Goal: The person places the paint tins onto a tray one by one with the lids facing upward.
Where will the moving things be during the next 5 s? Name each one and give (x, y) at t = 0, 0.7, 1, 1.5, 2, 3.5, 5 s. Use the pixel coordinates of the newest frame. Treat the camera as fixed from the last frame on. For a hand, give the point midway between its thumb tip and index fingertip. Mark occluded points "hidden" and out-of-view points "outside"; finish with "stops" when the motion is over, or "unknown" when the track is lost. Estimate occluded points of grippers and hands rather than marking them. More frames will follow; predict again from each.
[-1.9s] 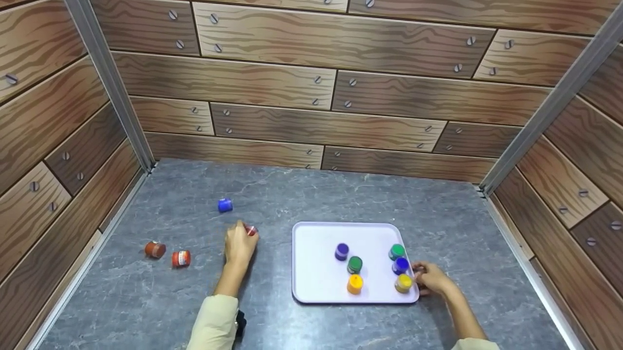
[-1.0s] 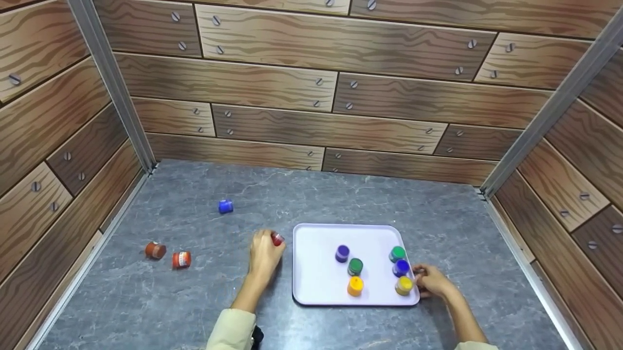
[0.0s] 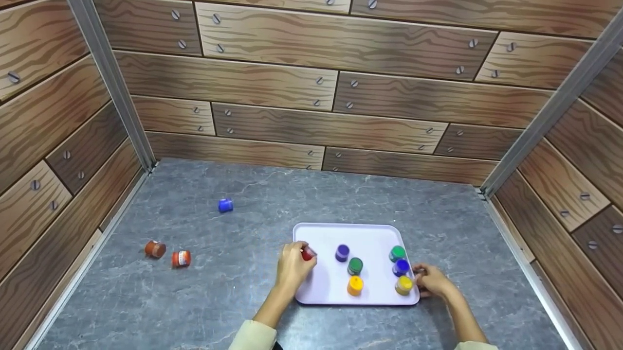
dark red paint tin: (308, 254) (320, 262) (324, 265) (330, 268) (334, 273) (338, 280) (338, 280)
left hand: (320, 254) (332, 263) (336, 265) (341, 269) (345, 274) (335, 268) (199, 256)

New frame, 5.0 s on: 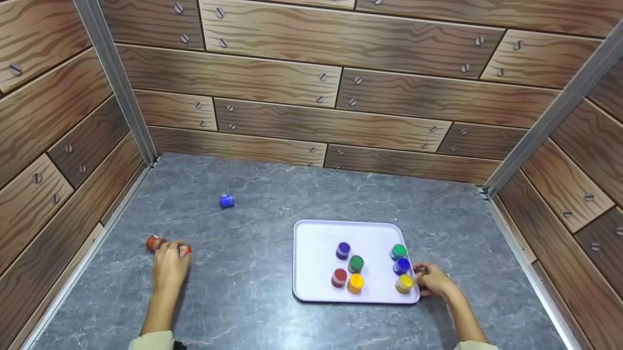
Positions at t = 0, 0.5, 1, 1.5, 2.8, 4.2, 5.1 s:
orange paint tin: (184, 252) (182, 250) (177, 250) (177, 251) (205, 242) (265, 245) (294, 248)
left hand: (199, 252) (200, 249) (190, 250) (191, 255) (220, 244) (279, 247) (307, 252)

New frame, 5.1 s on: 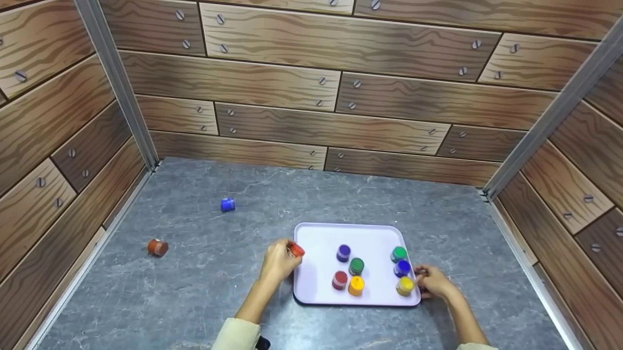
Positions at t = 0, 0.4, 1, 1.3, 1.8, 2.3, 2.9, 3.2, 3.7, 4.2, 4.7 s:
orange paint tin: (295, 251) (307, 252) (318, 254) (320, 256) (325, 258) stops
left hand: (308, 254) (317, 254) (327, 256) (330, 258) (334, 260) (335, 260) (319, 246) (291, 238) (238, 232) (188, 238) (175, 244)

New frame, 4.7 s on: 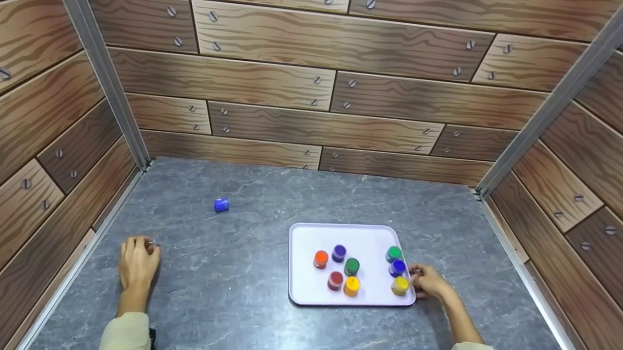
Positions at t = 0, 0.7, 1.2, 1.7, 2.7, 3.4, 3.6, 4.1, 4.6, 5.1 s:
brown paint tin: (150, 247) (156, 244) (158, 239) (159, 237) (181, 234) (206, 236) (215, 238) (233, 243) (254, 249) (274, 256)
left hand: (167, 246) (170, 247) (170, 243) (173, 239) (196, 237) (221, 238) (229, 241) (247, 245) (267, 250) (287, 257)

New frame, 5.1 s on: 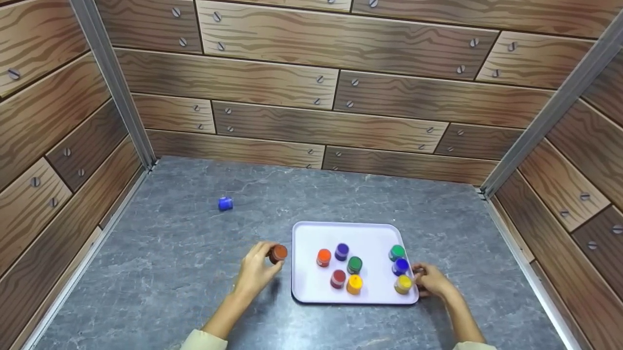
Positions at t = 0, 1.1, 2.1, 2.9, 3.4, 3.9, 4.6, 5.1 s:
brown paint tin: (277, 254) (311, 266) (319, 275) stops
left hand: (290, 255) (322, 266) (329, 277) (330, 274) (305, 242) (260, 216) (239, 214) (238, 213)

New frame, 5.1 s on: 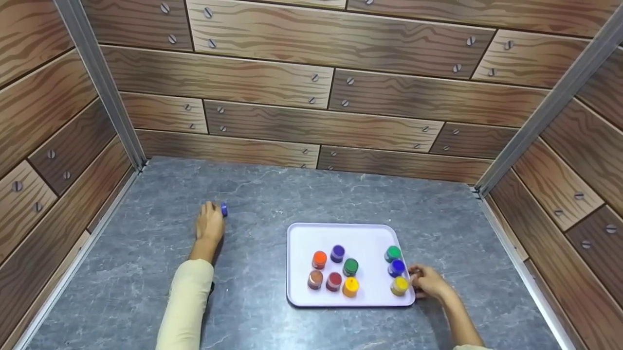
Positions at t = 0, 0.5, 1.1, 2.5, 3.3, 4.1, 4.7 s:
blue paint tin: (222, 210) (223, 216) (228, 223) (247, 225) (265, 231) (285, 239) (298, 246)
left hand: (232, 215) (233, 216) (242, 224) (260, 227) (278, 233) (298, 241) (311, 247)

